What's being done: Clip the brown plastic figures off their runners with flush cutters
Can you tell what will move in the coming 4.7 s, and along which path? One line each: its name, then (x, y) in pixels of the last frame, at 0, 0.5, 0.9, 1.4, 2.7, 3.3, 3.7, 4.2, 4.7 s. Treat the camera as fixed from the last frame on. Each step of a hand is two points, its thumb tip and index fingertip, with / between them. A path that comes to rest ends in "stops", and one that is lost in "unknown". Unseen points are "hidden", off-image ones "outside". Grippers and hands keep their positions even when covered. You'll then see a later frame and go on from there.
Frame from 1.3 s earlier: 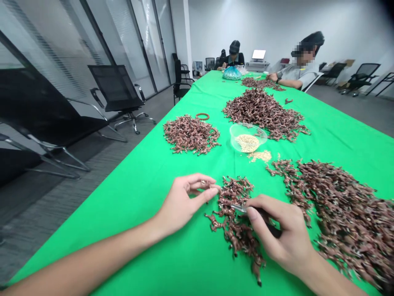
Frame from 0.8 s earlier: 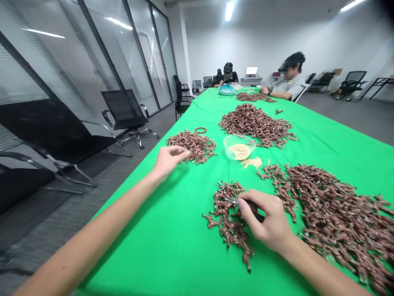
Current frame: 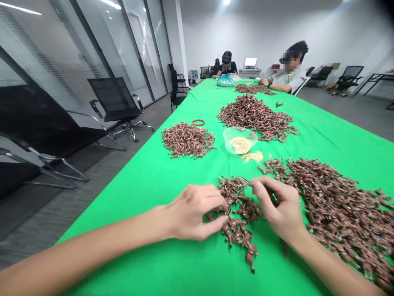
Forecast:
flush cutters with black handles: (263, 190) (253, 197) (240, 211) (234, 221) (233, 219) (238, 212) (235, 218) stops
brown plastic figure: (211, 217) (212, 222) (215, 208) (212, 213) (213, 214) (214, 205) (212, 212) stops
left hand: (226, 220)/(227, 215) (212, 223)/(212, 221) (213, 213)/(218, 207) (214, 224)/(215, 212) (217, 225)/(218, 215) (214, 215)/(215, 206) (215, 228)/(212, 209) (216, 231)/(211, 212) (215, 231)/(210, 213)
right hand: (254, 187)/(251, 190) (246, 195)/(242, 192) (238, 212)/(233, 203) (228, 226)/(229, 214) (228, 221)/(225, 217) (233, 213)/(232, 206) (229, 221)/(230, 209) (229, 223)/(228, 211) (230, 224)/(228, 212)

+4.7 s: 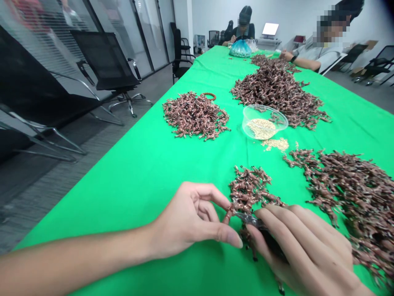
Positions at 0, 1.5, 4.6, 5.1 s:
flush cutters with black handles: (261, 225) (272, 220) (292, 199) (291, 199)
brown plastic figure: (230, 213) (228, 201) hidden hidden
left hand: (244, 248)/(228, 214) (236, 210)/(234, 201) unknown
right hand: (254, 229)/(257, 218) (263, 220)/(262, 214) (276, 197)/(274, 197) (276, 198)/(274, 197)

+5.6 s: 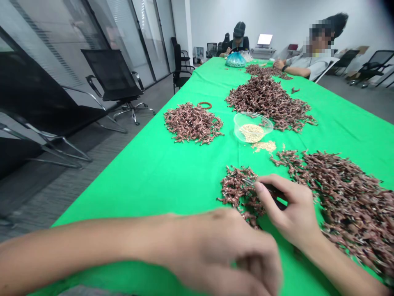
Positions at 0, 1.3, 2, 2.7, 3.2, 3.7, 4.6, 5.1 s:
flush cutters with black handles: (270, 190) (263, 191) (261, 192) (258, 193) (257, 195) (255, 204) (250, 208) (251, 211)
brown plastic figure: hidden (218, 185) (213, 189) (219, 191) (221, 193) (222, 193) (223, 199) (223, 200)
left hand: (265, 276)/(263, 275) (224, 189)/(228, 184) (201, 182)/(221, 187) (219, 203)/(221, 194) (220, 203)/(226, 193) (227, 202)/(227, 195) (230, 214)/(236, 204) (227, 209)/(235, 203)
right hand: (256, 188)/(255, 188) (252, 190)/(250, 189) (251, 191)/(250, 191) (248, 193)/(247, 193) (249, 195)/(246, 193) (247, 206)/(244, 197) (242, 211)/(241, 203) (238, 210)/(238, 215)

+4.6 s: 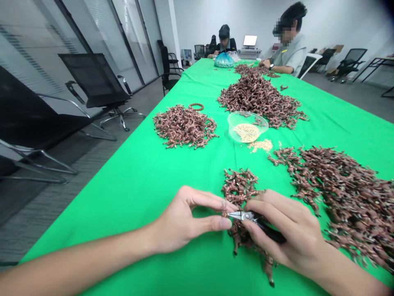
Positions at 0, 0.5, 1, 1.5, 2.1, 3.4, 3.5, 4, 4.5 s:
flush cutters with black handles: (256, 220) (257, 223) (257, 222) (257, 230) (257, 232) (258, 219) (257, 218) (255, 219) (254, 223)
brown plastic figure: (225, 211) (226, 212) (228, 212) (229, 216) (229, 220) (224, 206) (223, 205) (225, 210) (225, 211)
left hand: (235, 229)/(241, 216) (230, 223)/(239, 215) (237, 228)/(239, 222) (239, 236)/(242, 233) (235, 240)/(240, 234) (232, 225)/(235, 214) (231, 224)/(234, 214) (233, 229)/(238, 221) (234, 229)/(237, 218)
right hand: (248, 223)/(246, 214) (243, 223)/(243, 228) (250, 224)/(253, 210) (255, 229)/(258, 223) (254, 233)/(255, 226) (249, 223)/(247, 217) (249, 223)/(246, 215) (248, 223)/(246, 214) (247, 225)/(246, 219)

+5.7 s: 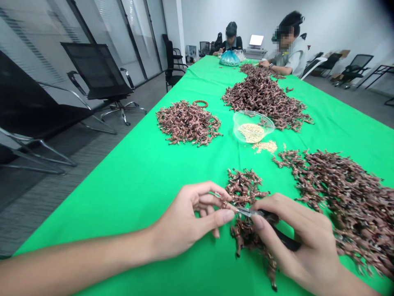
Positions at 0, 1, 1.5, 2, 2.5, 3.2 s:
flush cutters with black handles: (263, 218) (258, 222) (261, 220) (260, 221) (257, 224) (257, 225)
brown plastic figure: (225, 203) (229, 212) (228, 213) stops
left hand: (238, 216)/(231, 206) (241, 235)/(231, 213) (238, 242)/(233, 214) (241, 240)/(234, 215) (242, 238)/(238, 219) (242, 234)/(240, 216)
right hand: (256, 219)/(253, 214) (252, 227)/(252, 215) (250, 221)/(250, 218) (249, 222)/(250, 219) (249, 227)/(255, 217) (251, 228)/(252, 217)

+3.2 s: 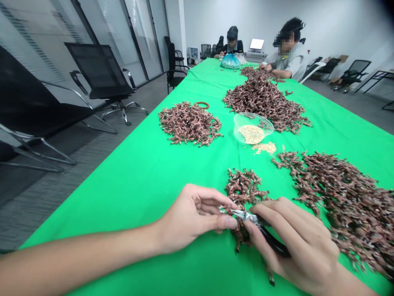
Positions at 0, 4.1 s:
flush cutters with black handles: (256, 220) (298, 193)
right hand: (251, 224)/(252, 212) (276, 190)/(272, 185)

